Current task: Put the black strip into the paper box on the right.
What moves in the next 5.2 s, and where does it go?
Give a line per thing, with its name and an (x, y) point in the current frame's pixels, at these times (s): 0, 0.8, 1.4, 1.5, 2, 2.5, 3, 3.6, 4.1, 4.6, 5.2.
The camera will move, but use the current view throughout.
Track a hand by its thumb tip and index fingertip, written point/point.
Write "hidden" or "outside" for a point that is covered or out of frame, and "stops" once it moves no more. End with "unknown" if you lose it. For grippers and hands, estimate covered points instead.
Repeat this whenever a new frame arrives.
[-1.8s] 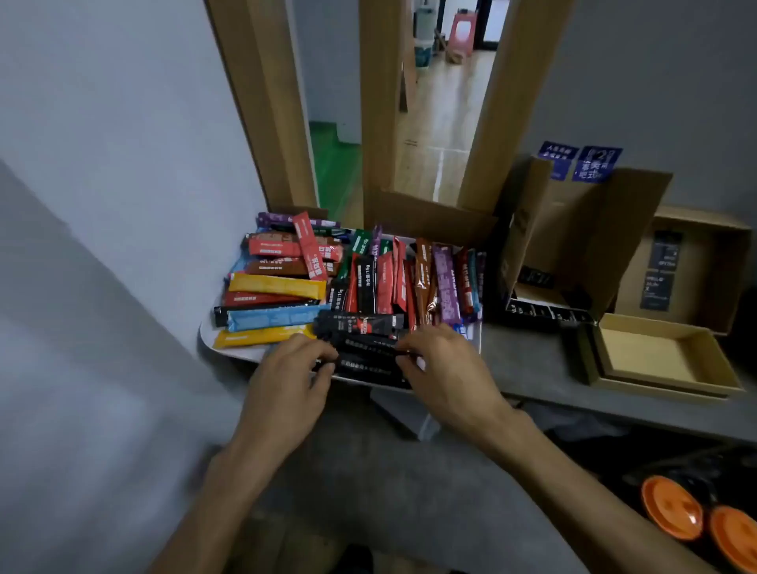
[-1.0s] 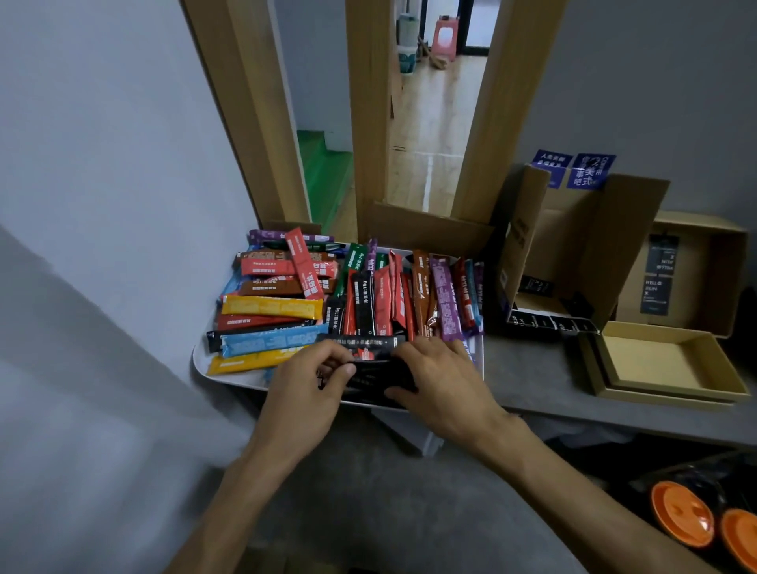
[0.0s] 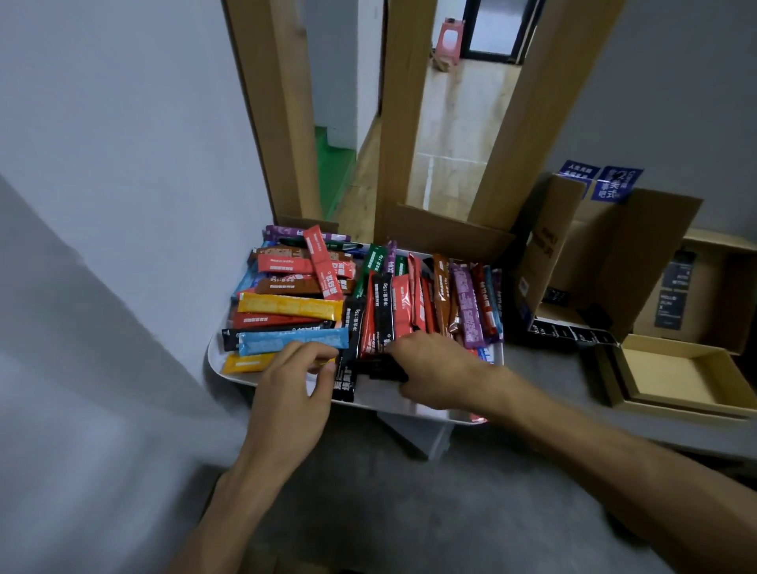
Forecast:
bunch of black stick packets: (384, 367) (503, 345) outside outside outside outside outside outside outside outside outside
shallow tan paper box: (684, 379) (684, 379) (684, 379) (684, 379) (684, 379) (699, 384) (700, 382) (723, 400) stops
black stick packet: hidden hidden (713, 357) (736, 370) (716, 365) (720, 391) (725, 404) (730, 411) (730, 411) (730, 411) hidden
black stick packet: hidden hidden hidden hidden hidden hidden hidden outside outside outside (756, 392)
left hand: (333, 363)/(341, 353) (469, 303)/(473, 295) (663, 342)/(693, 339) (697, 353)/(712, 349) (663, 353)/(672, 343) (690, 363)/(682, 362) (710, 406)/(695, 411) outside (725, 336)/(733, 309) outside (737, 384)/(741, 375)
right hand: (402, 384)/(391, 370) (465, 351)/(465, 333) (739, 368)/(714, 369) (756, 372)/(731, 367) (752, 368)/(749, 365) outside outside outside outside outside outside/(756, 386)

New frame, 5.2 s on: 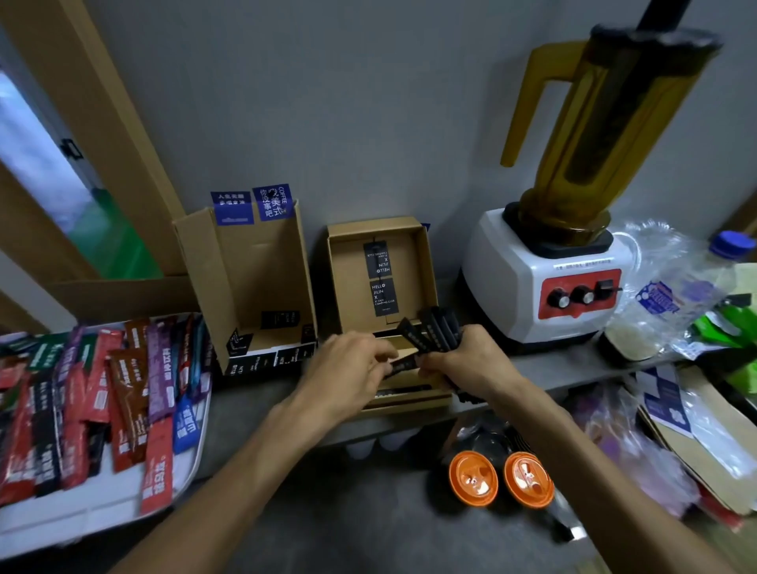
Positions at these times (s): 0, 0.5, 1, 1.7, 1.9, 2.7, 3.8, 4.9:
bunch of black stick packets: (446, 343) (470, 350) (466, 324) (470, 340) (468, 343) (435, 347) (469, 347) (449, 332)
black stick packet: (400, 365) (383, 386) (383, 386) hidden hidden hidden hidden hidden
black stick packet: hidden (437, 331) (390, 336) (391, 373) (391, 371) (369, 372) hidden hidden
black stick packet: hidden hidden hidden hidden hidden (404, 327) (389, 360) hidden
left hand: (395, 361)/(403, 349) (402, 342)/(406, 325) (357, 324)/(361, 319) (398, 378)/(387, 356) (393, 392)/(390, 360) (389, 302)/(392, 305) (367, 358)/(379, 345) (393, 337)/(399, 332)
right hand: (420, 358)/(426, 351) (436, 347)/(437, 355) (434, 333)/(430, 331) (446, 352)/(449, 347) (440, 353)/(444, 349) (396, 351)/(393, 344) (456, 327)/(446, 337) (414, 337)/(420, 341)

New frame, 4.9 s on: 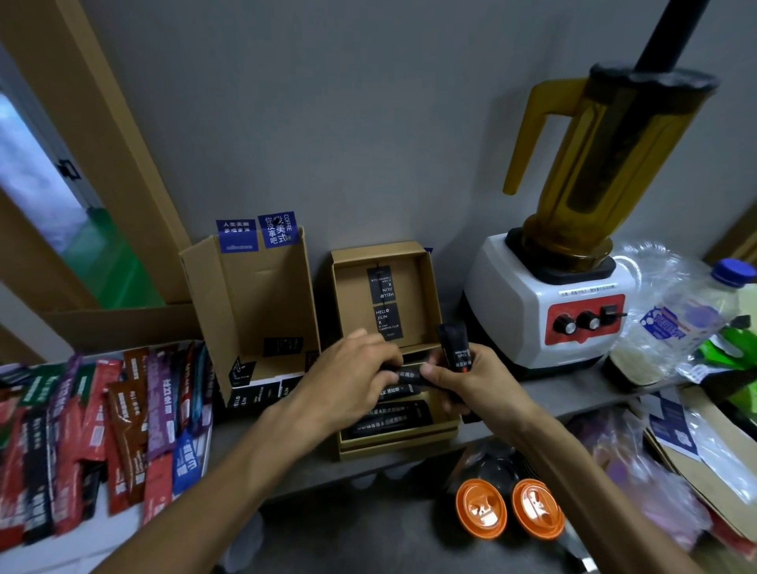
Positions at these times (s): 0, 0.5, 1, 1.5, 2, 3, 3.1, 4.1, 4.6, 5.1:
bunch of black stick packets: (458, 361) (479, 367) (465, 374) (450, 387) (438, 352) (466, 381) (476, 383) hidden hidden hidden
black stick packet: (405, 375) (398, 380) (389, 386) (389, 386) hidden hidden hidden hidden hidden hidden
black stick packet with red logo: hidden hidden hidden (415, 370) (387, 372) (383, 386) (383, 386) (383, 386) hidden hidden
black stick packet: hidden hidden hidden hidden hidden (416, 359) (411, 357) (402, 363) (386, 376) (384, 378)
black stick packet: hidden hidden hidden hidden hidden hidden hidden (477, 370) (478, 363) (423, 358)
left hand: (401, 367)/(407, 361) (383, 374)/(395, 361) (392, 355)/(395, 349) (406, 340)/(401, 339) (368, 367)/(373, 346) (385, 327)/(390, 328) (374, 330)/(379, 327) (396, 370)/(396, 351) (375, 380)/(372, 376) (386, 345)/(392, 337)
right hand: (423, 366)/(427, 370) (449, 360)/(443, 366) (442, 367)/(435, 358) (416, 379)/(409, 371) (422, 367)/(424, 358) (439, 356)/(421, 369) (442, 364)/(428, 371) (443, 356)/(439, 348) (491, 339)/(468, 341) (449, 381)/(439, 352)

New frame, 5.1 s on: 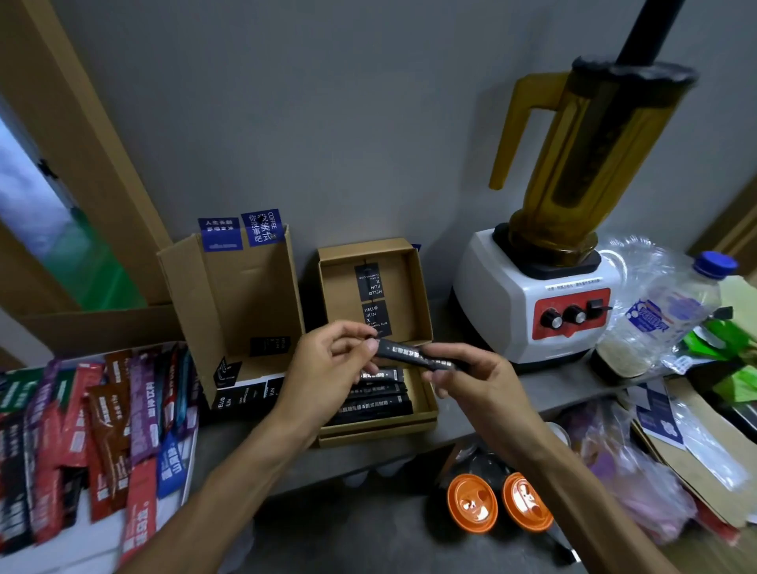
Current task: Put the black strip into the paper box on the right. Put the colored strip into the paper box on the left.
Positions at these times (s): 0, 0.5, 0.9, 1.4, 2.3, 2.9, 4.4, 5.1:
black stick packet: (410, 355) (403, 354) (371, 367) (360, 374) stops
bunch of mixed-color stick packets: hidden hidden hidden hidden hidden outside (44, 437) outside
left hand: (373, 343)/(379, 334) (365, 369)/(369, 366) (365, 354)/(374, 345) (355, 378)/(358, 365) (274, 416)/(282, 408) outside outside outside
right hand: (436, 378)/(426, 348) (429, 345)/(429, 328) (368, 387)/(357, 373) (373, 371)/(367, 367) (377, 393)/(373, 377) outside outside outside

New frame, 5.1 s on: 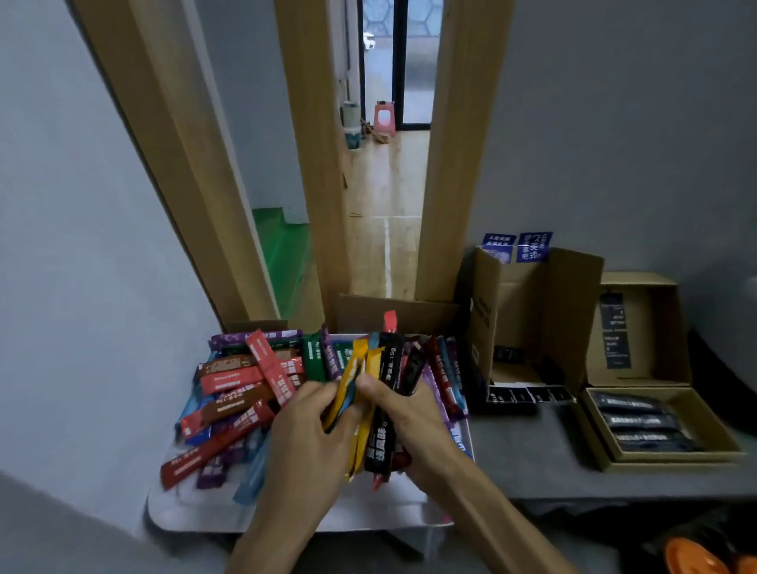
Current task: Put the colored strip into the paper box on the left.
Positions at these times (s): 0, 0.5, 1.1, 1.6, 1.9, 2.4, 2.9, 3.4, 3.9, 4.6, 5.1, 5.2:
bunch of mixed-color stick packets: (390, 400) (563, 380) (701, 387) (696, 404) (698, 388) (689, 365) (703, 378) (709, 390) (718, 380) (720, 378) (744, 393) (739, 399)
yellow stick packet: (345, 382) (527, 349) (567, 330) (533, 313) (539, 316) stops
light blue stick packet: (350, 391) (536, 375) (669, 384) (656, 400) (647, 374) (620, 371) (526, 305) (523, 314) stops
yellow stick packet: (365, 408) (540, 384) (672, 393) (670, 404) (666, 394) (657, 375) (673, 393) (672, 404) (695, 376) (676, 378) (537, 307) (521, 310)
left hand: (361, 397)/(366, 397) (538, 368)/(551, 385) (561, 314)/(571, 310) (524, 328)/(515, 292) (647, 359)/(639, 355) (615, 398)/(624, 394) (527, 332)/(519, 316) (517, 336)/(510, 305) (690, 416)/(682, 404) (679, 400)/(659, 382) (542, 328)/(534, 312) (530, 337)/(514, 314)
right hand: (356, 384)/(353, 373) (534, 366)/(529, 354) (668, 373)/(664, 357) (658, 385)/(654, 372) (663, 360)/(665, 346) (651, 343)/(643, 334) (684, 351)/(663, 335) (683, 364)/(672, 351) (692, 348)/(675, 341) (695, 342)/(687, 337) (730, 363)/(703, 350) (728, 369)/(696, 356)

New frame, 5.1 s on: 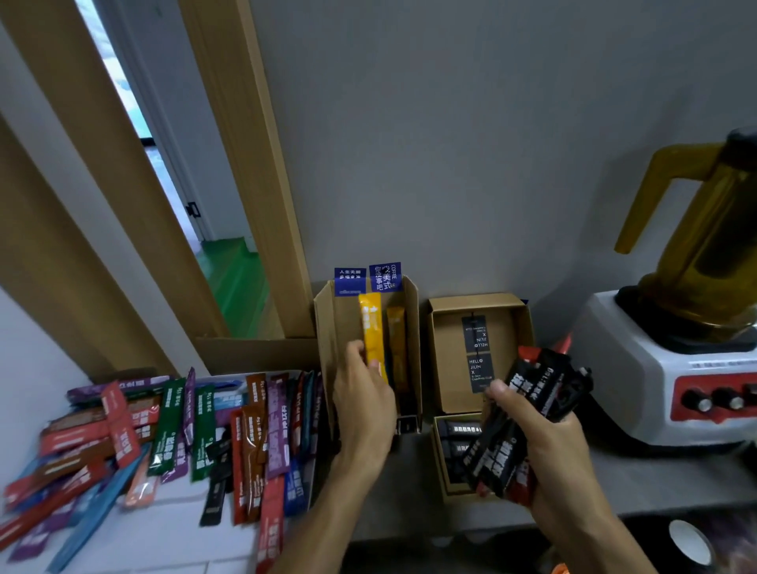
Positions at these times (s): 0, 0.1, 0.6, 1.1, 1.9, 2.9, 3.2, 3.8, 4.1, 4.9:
bunch of mixed-color stick packets: (524, 420) (521, 427) (516, 434) (498, 420) (378, 337) (373, 439) (394, 492) (400, 467) (414, 439) (361, 306)
yellow stick packet: (374, 340) (368, 343) (368, 345) (358, 344) stops
long black stick packet with white lettering: hidden hidden hidden (471, 418) (349, 360) (320, 347) stops
pink-red stick packet: hidden hidden hidden hidden hidden (354, 379) (346, 408) (333, 408) (337, 387) (353, 358)
left hand: (377, 362)/(372, 346) (375, 370)/(361, 348) (383, 387)/(362, 335) (458, 455)/(457, 438) (330, 418)/(325, 390) (293, 388)/(308, 372) (338, 374)/(352, 380) (297, 360)/(317, 350) (292, 368)/(307, 340) (340, 394)/(327, 366)
right hand: (493, 394)/(498, 378) (489, 401)/(495, 384) (486, 411)/(489, 393) (470, 397)/(470, 386) (357, 363)/(363, 341) (333, 446)/(339, 434) (353, 498)/(330, 477) (347, 434)/(348, 450) (369, 417)/(394, 407) (359, 326)/(356, 292)

